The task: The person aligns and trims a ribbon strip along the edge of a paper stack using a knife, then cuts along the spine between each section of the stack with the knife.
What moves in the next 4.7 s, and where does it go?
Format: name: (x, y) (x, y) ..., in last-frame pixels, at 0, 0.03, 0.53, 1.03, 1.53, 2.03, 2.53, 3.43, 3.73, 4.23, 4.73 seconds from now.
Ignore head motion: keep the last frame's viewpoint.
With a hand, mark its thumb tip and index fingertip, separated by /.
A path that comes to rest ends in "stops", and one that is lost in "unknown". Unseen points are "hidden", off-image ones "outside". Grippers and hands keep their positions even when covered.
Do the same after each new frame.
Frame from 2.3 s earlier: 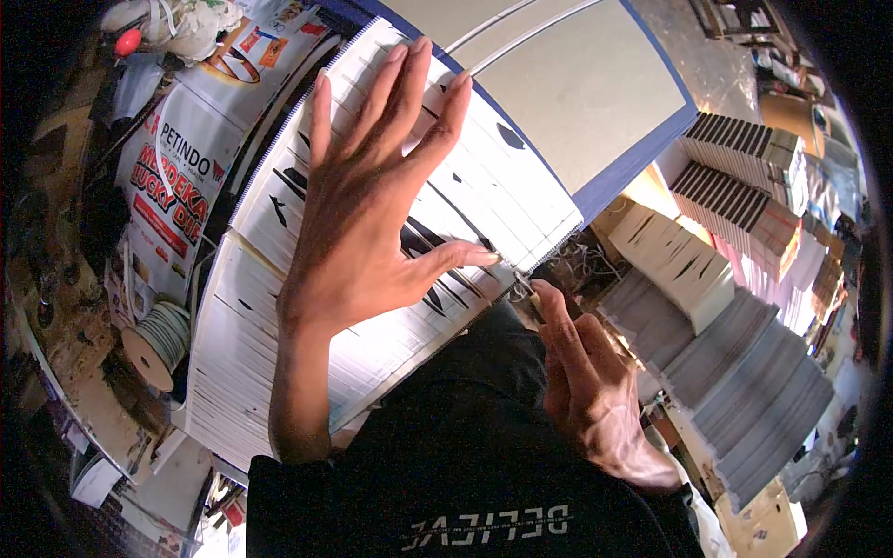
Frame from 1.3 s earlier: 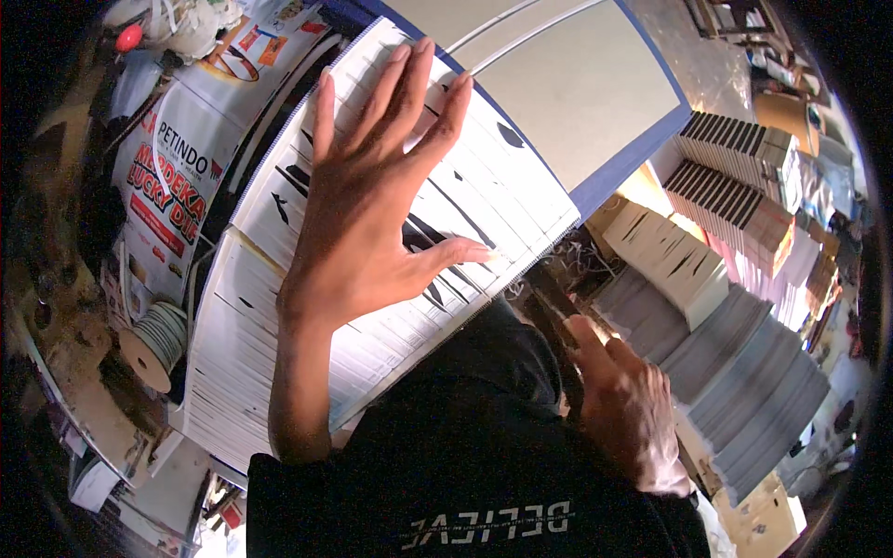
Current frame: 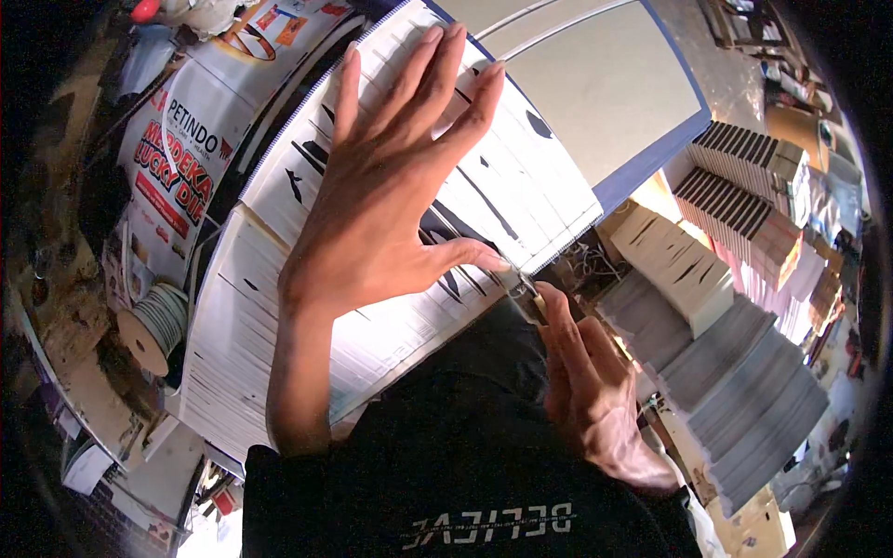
small knife with a metal blade: (532, 290) (530, 290) (535, 292) (552, 309) (586, 322) (510, 299) (507, 300) (512, 331) (496, 322) (509, 322) (485, 317)
left hand: (498, 248)/(528, 71) (495, 238)/(522, 68) (503, 260)/(506, 61) (500, 250)/(526, 72) (496, 247)/(503, 72) (441, 279)/(431, 186) unknown
right hand: (559, 352)/(549, 281) (559, 353)/(548, 282) (560, 350)/(550, 279) (574, 372)/(563, 301) (593, 364)/(592, 322) (524, 348)/(521, 293) (532, 355)/(520, 295) (532, 378)/(530, 325) (518, 371)/(508, 318) (538, 381)/(522, 322) (510, 378)/(502, 319)

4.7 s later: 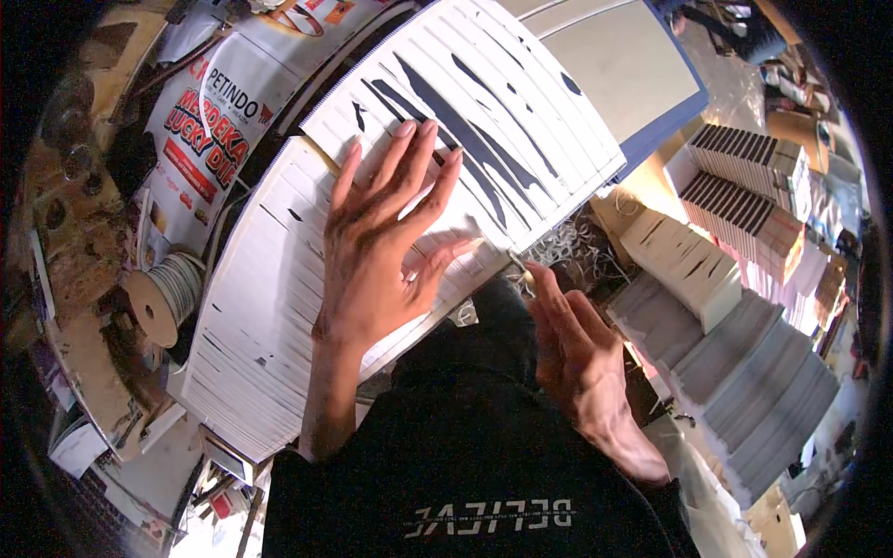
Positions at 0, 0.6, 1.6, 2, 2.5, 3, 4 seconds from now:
small knife with a metal blade: (522, 266) (515, 266) (546, 294) (501, 278) (499, 275) (499, 271) (495, 289)
left hand: (458, 237)/(457, 151) (455, 232)/(466, 155) (450, 246)/(449, 169) (446, 246)/(451, 171) (448, 246)/(456, 174) (453, 243)/(457, 173) (433, 250)/(446, 164)
right hand: (545, 334)/(542, 261) (537, 311)/(526, 261) (564, 356)/(560, 286) (518, 321)/(511, 271) (515, 319)/(509, 269) (532, 340)/(518, 269) (509, 337)/(504, 283)

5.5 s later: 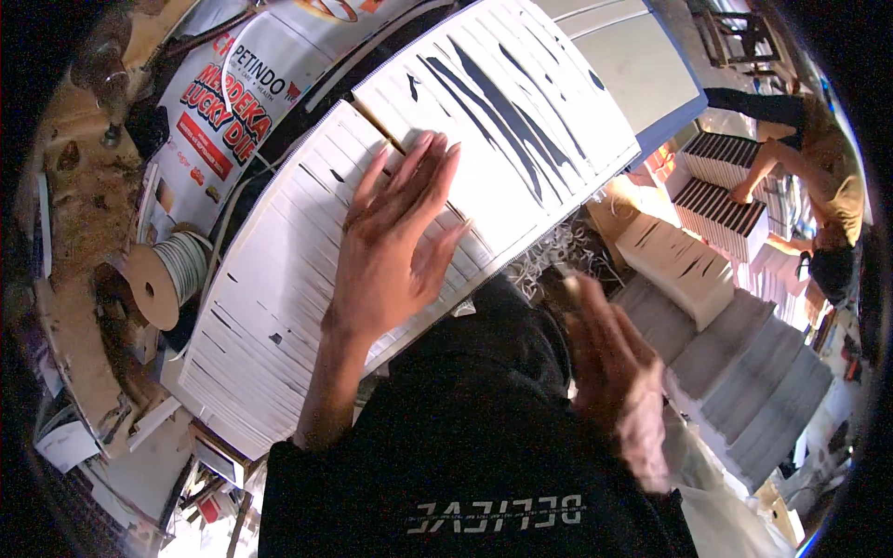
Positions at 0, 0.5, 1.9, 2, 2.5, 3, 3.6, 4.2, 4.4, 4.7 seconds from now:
small knife with a metal blade: (564, 276) (514, 273) (496, 278) (511, 289) (541, 306) (485, 287) (537, 329) (470, 288) stops
left hand: (446, 221)/(457, 136) (436, 218)/(421, 130) (441, 252)/(416, 168) (440, 250)/(414, 166) (426, 262)/(387, 180) (433, 263)/(394, 178) (423, 266)/(381, 187) (417, 265)/(382, 188) unknown
right hand: (578, 329)/(580, 273) (546, 340)/(532, 270) (522, 339)/(513, 277) (533, 344)/(521, 284) (540, 351)/(543, 312) (502, 331)/(496, 291) (548, 353)/(540, 325) (491, 333)/(480, 292) (486, 330)/(481, 291) (484, 329)/(481, 291)

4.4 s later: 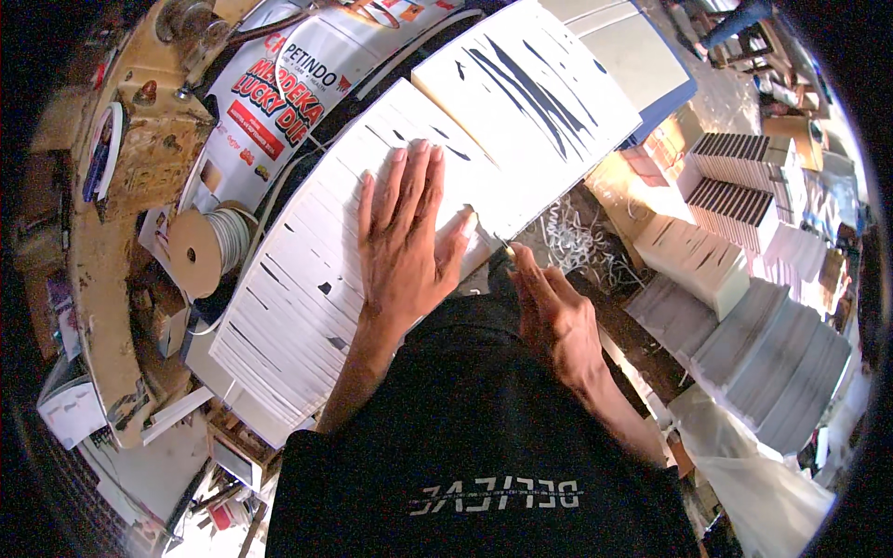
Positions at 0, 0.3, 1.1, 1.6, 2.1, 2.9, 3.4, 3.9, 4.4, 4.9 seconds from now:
small knife with a metal blade: (508, 248) (508, 248) (549, 296) (504, 250) (512, 264) (494, 258) (493, 260) (512, 286) (529, 310) (483, 268)
right hand: (523, 288)/(517, 246) (521, 286)/(517, 246) (565, 317)/(558, 293) (520, 286)/(511, 252) (540, 304)/(522, 260) (517, 304)/(502, 264) (519, 304)/(502, 263) (538, 336)/(528, 280) (544, 339)/(541, 302) (510, 312)/(493, 272)

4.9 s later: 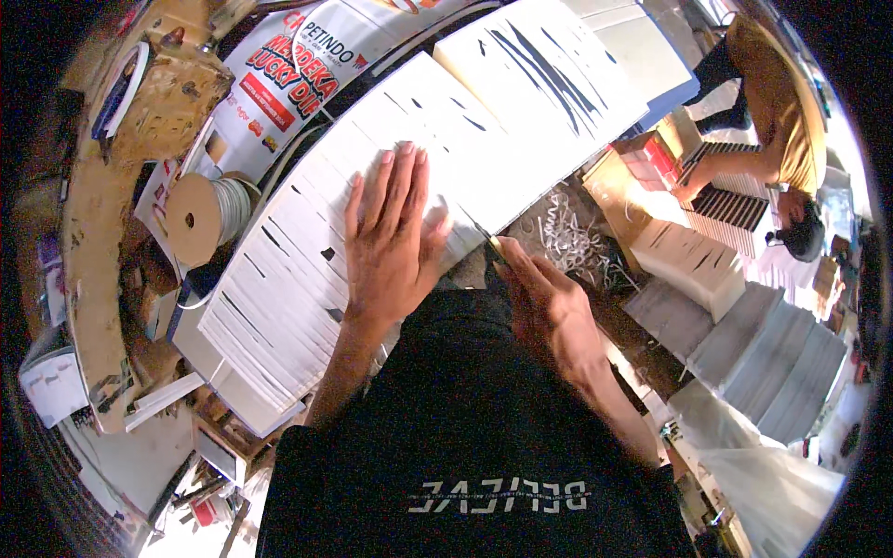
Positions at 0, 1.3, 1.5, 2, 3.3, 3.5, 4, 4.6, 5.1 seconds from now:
small knife with a metal blade: (494, 243) (527, 285) (509, 262) (483, 258) (482, 262) (475, 262) (472, 263) (486, 280) (508, 273)
left hand: (442, 217)/(417, 154) (433, 215)/(409, 153) (435, 229)/(408, 168) (435, 227)/(410, 166) (428, 235)/(397, 175) (427, 234)/(395, 177) unknown
right hand: (519, 289)/(504, 246) (548, 320)/(543, 304) (539, 314)/(524, 257) (502, 301)/(492, 257) (509, 306)/(491, 257) (497, 303)/(480, 262) (494, 305)/(481, 261) (510, 329)/(505, 279) (524, 328)/(511, 289)

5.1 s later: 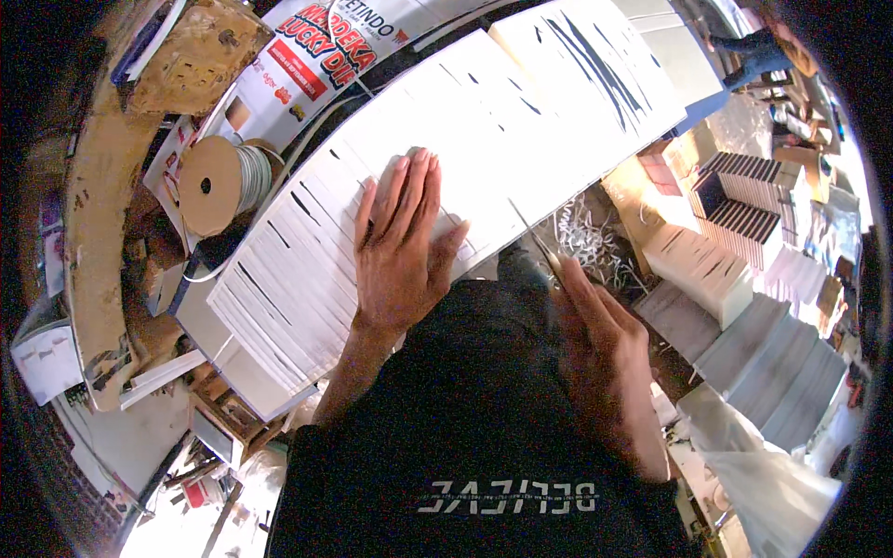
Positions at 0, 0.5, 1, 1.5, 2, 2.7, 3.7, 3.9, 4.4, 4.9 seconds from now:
small knife with a metal blade: (551, 259) (501, 257) (507, 268) (519, 280) (526, 280) (493, 266) (493, 270) (487, 276) (489, 277) (490, 282)
right hand: (563, 316)/(553, 276) (521, 297)/(513, 260) (531, 321)/(522, 264) (538, 332)/(539, 282) (537, 323)/(535, 284) (507, 319)/(507, 263) (511, 309)/(503, 277) (501, 312)/(496, 278) (504, 315)/(499, 280) (505, 322)/(499, 286)

